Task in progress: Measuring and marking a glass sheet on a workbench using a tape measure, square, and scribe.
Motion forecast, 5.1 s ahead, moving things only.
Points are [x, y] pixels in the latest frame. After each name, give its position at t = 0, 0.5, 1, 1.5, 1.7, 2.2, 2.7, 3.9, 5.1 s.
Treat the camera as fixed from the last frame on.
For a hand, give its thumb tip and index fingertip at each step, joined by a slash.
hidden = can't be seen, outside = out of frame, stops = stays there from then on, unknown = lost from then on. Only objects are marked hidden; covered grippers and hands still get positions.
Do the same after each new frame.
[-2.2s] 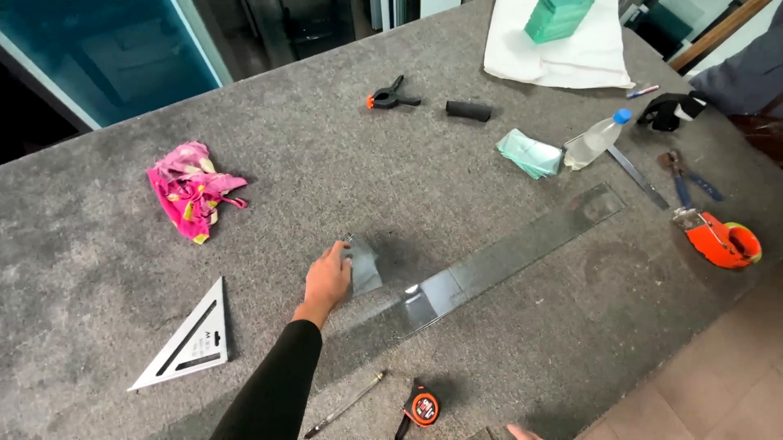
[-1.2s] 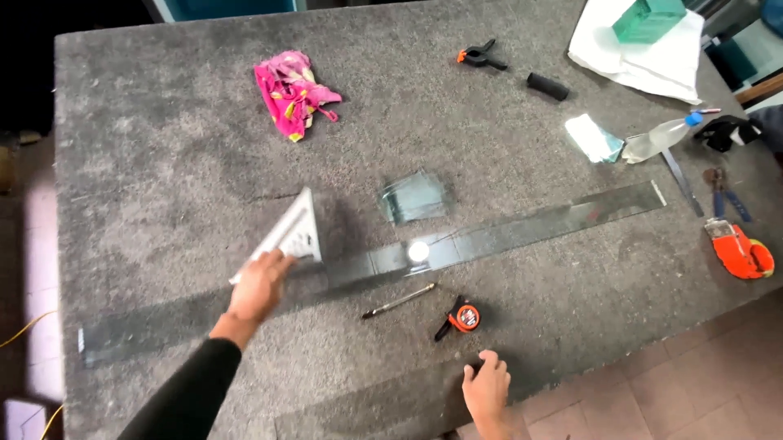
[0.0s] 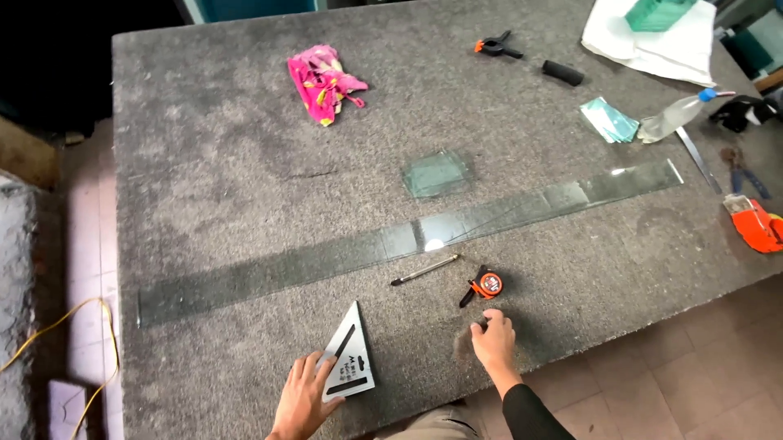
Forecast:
silver triangle square: [345, 359] [340, 355] [336, 352] [328, 356] [328, 356] [328, 356] [328, 351] [338, 349] [336, 351]
orange and black tape measure: [487, 284] [482, 289] [493, 307] [390, 386] [374, 398] [422, 342] [410, 331] stops
short clear glass strip: [398, 361] [395, 341] stops
left hand: [343, 399]/[333, 358] [334, 398]/[325, 354] [331, 394]/[321, 351] [366, 377]/[364, 379] [365, 389]/[360, 397] [292, 391]/[290, 376] [334, 385]/[349, 366] [341, 380]/[358, 369] [335, 386]/[355, 362]
right hand: [475, 324]/[485, 316] [478, 299]/[480, 271] [480, 303]/[488, 314] [377, 398]/[374, 352] [349, 414]/[351, 362] [414, 341]/[416, 348] [402, 331]/[407, 329] stops

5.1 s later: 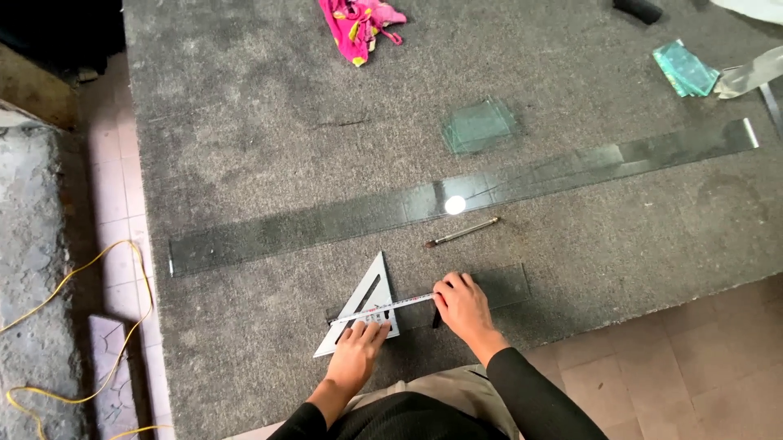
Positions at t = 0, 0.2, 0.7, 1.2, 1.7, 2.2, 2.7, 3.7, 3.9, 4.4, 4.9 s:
orange and black tape measure: [442, 296] [467, 293] [552, 270] [443, 330] [450, 329] [449, 299] [446, 294] [525, 279] [538, 264] [543, 269] [543, 269]
pen-shaped glass scribe: [464, 232] [464, 232] [464, 232] [464, 232] [464, 232] [464, 232] [464, 232] [464, 232] [464, 232] [461, 241] [488, 268]
left hand: [366, 343]/[387, 321] [367, 347]/[385, 320] [370, 352]/[387, 323] [407, 339]/[404, 328] [357, 330]/[354, 340] [379, 363]/[384, 342] [375, 347]/[388, 328] [371, 352]/[388, 320] [371, 352]/[392, 320] [364, 350]/[392, 321] [363, 357]/[389, 322]
right hand: [436, 294]/[439, 295] [456, 290]/[464, 291] [538, 263]/[556, 261] [431, 318]/[432, 311] [431, 331]/[438, 318] [440, 299]/[450, 302] [437, 294]/[446, 295] [510, 273]/[529, 266] [524, 259]/[538, 250] [475, 247]/[476, 245] [467, 263]/[477, 269]

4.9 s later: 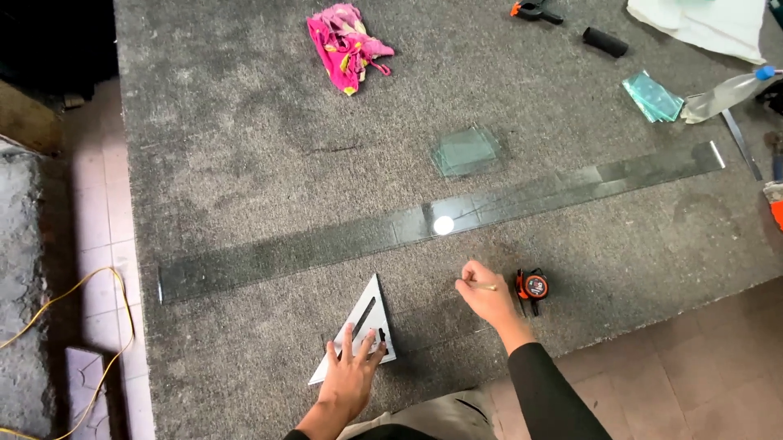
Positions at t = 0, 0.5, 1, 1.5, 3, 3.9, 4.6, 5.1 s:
silver triangle square: [363, 332] [361, 333] [360, 332] [361, 334] [344, 175] stops
pen-shaped glass scribe: [480, 286] [428, 325] [403, 345] [409, 386] [454, 250] stops
short clear glass strip: [425, 321] [425, 321] [425, 321] [425, 321] [419, 330] [408, 334] [445, 326] [484, 305]
small clear glass piece: hidden hidden hidden hidden hidden [307, 357] [358, 243] [475, 148]
left hand: [359, 381]/[384, 344] [362, 388]/[381, 344] [362, 388]/[382, 345] [361, 384]/[381, 343] [373, 269]/[379, 252] [309, 342]/[287, 376] [367, 245]/[357, 245] [466, 145]/[461, 144]
right hand: [460, 281]/[470, 287] [409, 315]/[410, 320] [391, 333]/[393, 338] [397, 367]/[403, 377] [448, 344]/[436, 298] [399, 334]/[418, 345] [447, 305]/[444, 301] unknown

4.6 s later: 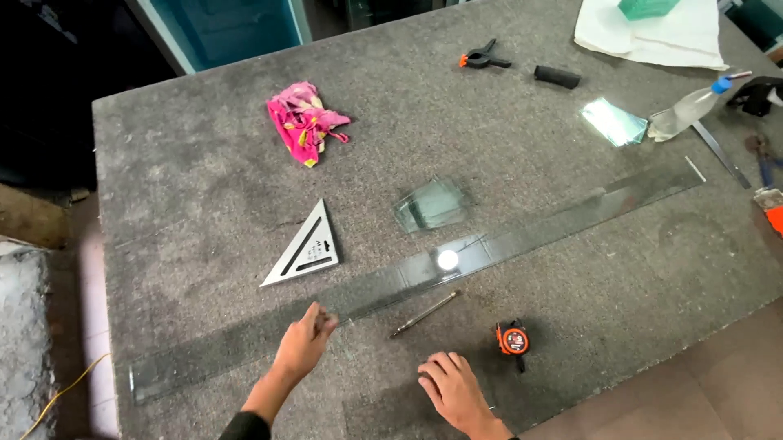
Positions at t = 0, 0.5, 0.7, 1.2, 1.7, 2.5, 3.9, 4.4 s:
silver triangle square: [307, 249] [307, 249] [307, 249] [314, 243] [315, 252] [351, 421] [335, 420] [335, 420]
orange and black tape measure: [513, 340] [513, 340] [513, 340] [513, 340] [513, 340] [513, 340] outside [442, 397]
short clear glass strip: [422, 401] [464, 370] [464, 370] [464, 370] [464, 370] [388, 405] [379, 410] [379, 410]
small clear glass piece: [323, 320] [439, 202] [439, 207] [433, 205] stops
left hand: [331, 323]/[321, 324] [428, 201]/[424, 200] [432, 196]/[429, 187] [328, 264]/[322, 249] [317, 275]/[321, 277] outside outside outside/[280, 430]

